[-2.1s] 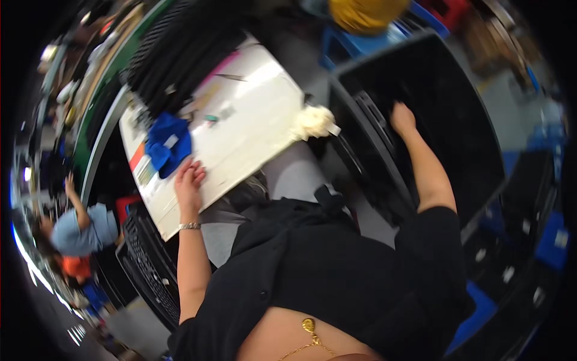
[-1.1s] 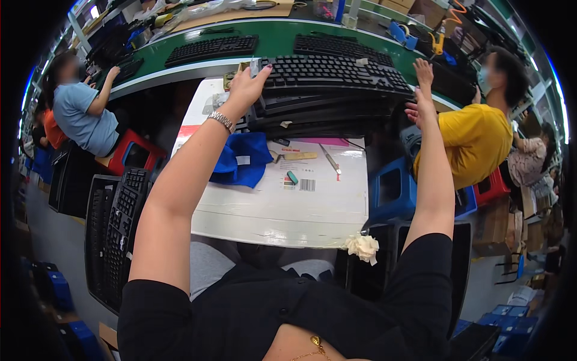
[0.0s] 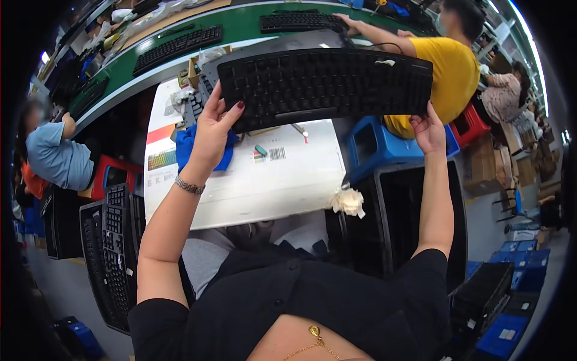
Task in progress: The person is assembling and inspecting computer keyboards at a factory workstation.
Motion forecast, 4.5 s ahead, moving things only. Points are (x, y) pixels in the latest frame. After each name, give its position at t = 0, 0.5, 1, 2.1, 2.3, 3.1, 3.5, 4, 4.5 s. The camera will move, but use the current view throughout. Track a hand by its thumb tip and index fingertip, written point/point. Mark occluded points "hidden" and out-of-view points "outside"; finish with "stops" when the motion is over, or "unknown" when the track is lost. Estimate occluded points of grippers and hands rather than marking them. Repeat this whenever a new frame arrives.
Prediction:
black keyboard: (326, 85) (268, 191) (235, 210) (248, 198) (250, 200) (243, 208) (229, 205) (227, 206) (231, 209)
small piece of masking tape: (386, 62) (297, 152) (257, 185) (354, 194) (349, 200) hidden hidden hidden hidden
black keycap: hidden (300, 154) hidden hidden hidden (271, 177) (250, 175) stops
left hand: (239, 108)/(224, 84) (193, 208)/(192, 191) (176, 215)/(176, 203) (174, 211)/(174, 198) (176, 213)/(176, 199) (180, 219)/(175, 204) (171, 222)/(163, 209) (214, 195)/(211, 182) (244, 182)/(244, 172)
right hand: (429, 106)/(420, 102) (373, 164)/(370, 179) (330, 192)/(340, 203) (363, 189)/(368, 193) (358, 202)/(365, 205) (326, 183)/(333, 175) (307, 177)/(316, 161) (312, 170)/(319, 157) (306, 126)/(311, 120)

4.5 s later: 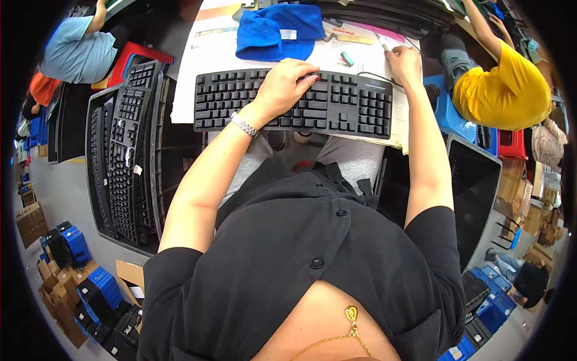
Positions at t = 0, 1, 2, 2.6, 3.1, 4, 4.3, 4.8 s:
metal tweezers: (386, 48) (348, 72) (359, 73) (362, 80) (357, 89) (354, 90) hidden hidden
black keycap: (325, 77) (324, 77) (311, 57) (314, 83) (323, 93) (319, 95) hidden hidden
left hand: (315, 81)/(317, 70) (316, 81)/(324, 73) (308, 64)/(314, 52) (304, 88)/(315, 73) (319, 101)/(323, 85) (314, 104)/(320, 82) (295, 96)/(303, 88) (132, 142)/(133, 135)
right hand: (390, 53)/(395, 50) (338, 74)/(338, 74) (374, 66)/(360, 66) (344, 84)/(328, 79) (331, 96)/(326, 91) (335, 97)/(324, 89) (342, 101)/(331, 92) (296, 95)/(284, 96)

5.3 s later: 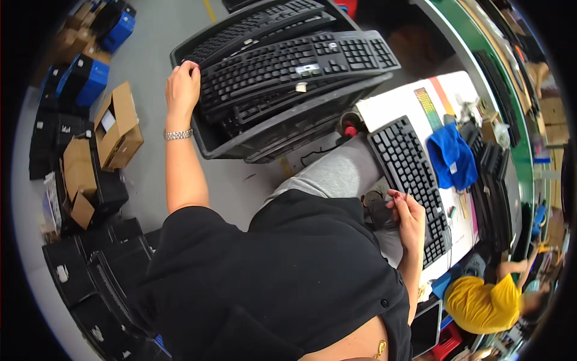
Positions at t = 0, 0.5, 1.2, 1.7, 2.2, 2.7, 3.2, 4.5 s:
metal tweezers: hidden (383, 181) (376, 104) (365, 49) (339, 33) (334, 34) hidden hidden
black keycap: hidden hidden hidden hidden (327, 38) (326, 38) (331, 35) (386, 112)
left hand: (194, 73)/(192, 73) (189, 84)/(187, 85) (217, 50)/(212, 51) (311, 41)/(311, 29) (326, 43)/(324, 38) (325, 41)/(324, 36) (326, 40)/(324, 35) (382, 116)/(386, 111)
right hand: (396, 198)/(386, 195) (376, 192)/(370, 194) (385, 186)/(381, 188) (373, 42)/(366, 48) (344, 28)/(343, 32) (339, 30)/(339, 35) (336, 36)/(336, 39) (413, 152)/(399, 155)

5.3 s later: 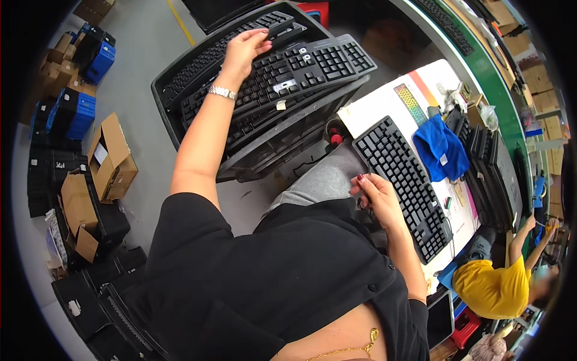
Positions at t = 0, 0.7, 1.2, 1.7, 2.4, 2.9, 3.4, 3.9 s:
metal tweezers: hidden hidden (333, 185) (327, 190) (350, 122) (301, 54) (292, 52) (292, 52)
left hand: (265, 35)/(270, 33) (275, 55)/(277, 53) (274, 54)/(273, 53) (271, 53)/(273, 51) (283, 66)/(281, 55) (286, 66)/(283, 56) (282, 62)/(280, 55) (281, 59)/(280, 53)
right hand: (362, 179)/(353, 185) (342, 191)/(338, 196) (330, 193)/(331, 195) (327, 196)/(330, 201) (343, 121)/(344, 134) (310, 48)/(306, 54) (296, 48)/(295, 52) (302, 44)/(297, 50)

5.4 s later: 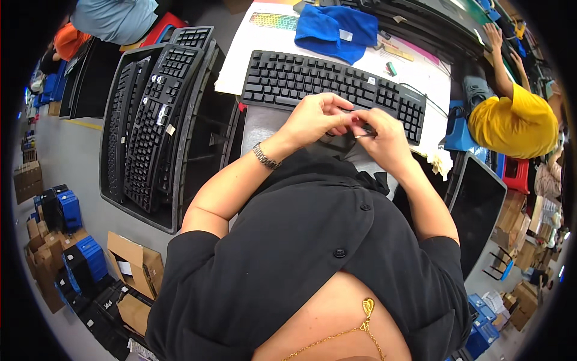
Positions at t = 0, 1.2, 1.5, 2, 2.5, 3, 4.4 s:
metal tweezers: (364, 134) (394, 78) (392, 77) (392, 76) hidden hidden (414, 74)
black keycap: (350, 114) (381, 78) (379, 76) (376, 76) stops
left hand: (346, 119)/(350, 113) (352, 88)/(348, 58) (351, 97)/(354, 64) (351, 90)/(337, 52) (351, 90)/(337, 53) (352, 90)/(338, 53) (263, 108)/(237, 73)
right hand: (356, 129)/(353, 116) (384, 83)/(385, 76) (383, 80)/(383, 75) (381, 80)/(381, 76) (381, 80)/(379, 74) (393, 81)/(385, 72) (431, 129)/(433, 124)

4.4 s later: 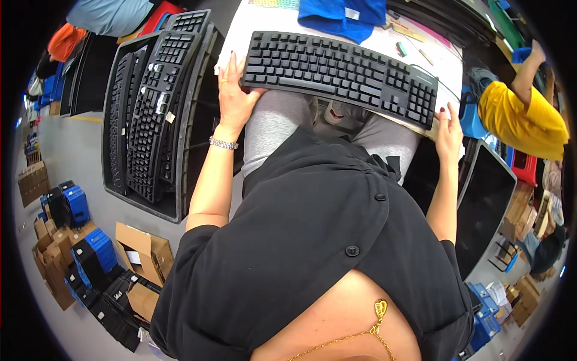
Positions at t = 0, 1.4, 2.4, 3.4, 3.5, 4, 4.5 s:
black keyboard: (343, 74) (354, 48) (361, 41) (354, 60) (358, 63) (357, 72) (352, 70)
left hand: (267, 90)/(237, 55) (283, 48)/(248, 20) (274, 9)/outside (231, 24)/(247, 12) (231, 27)/(250, 13) (223, 46)/(242, 30) (222, 48)/(245, 31)
right hand: (443, 114)/(446, 109) (468, 86)/(462, 75) (466, 73)/(454, 59) (461, 85)/(442, 68) (465, 91)/(445, 72) (462, 99)/(443, 80) (463, 100)/(445, 82)

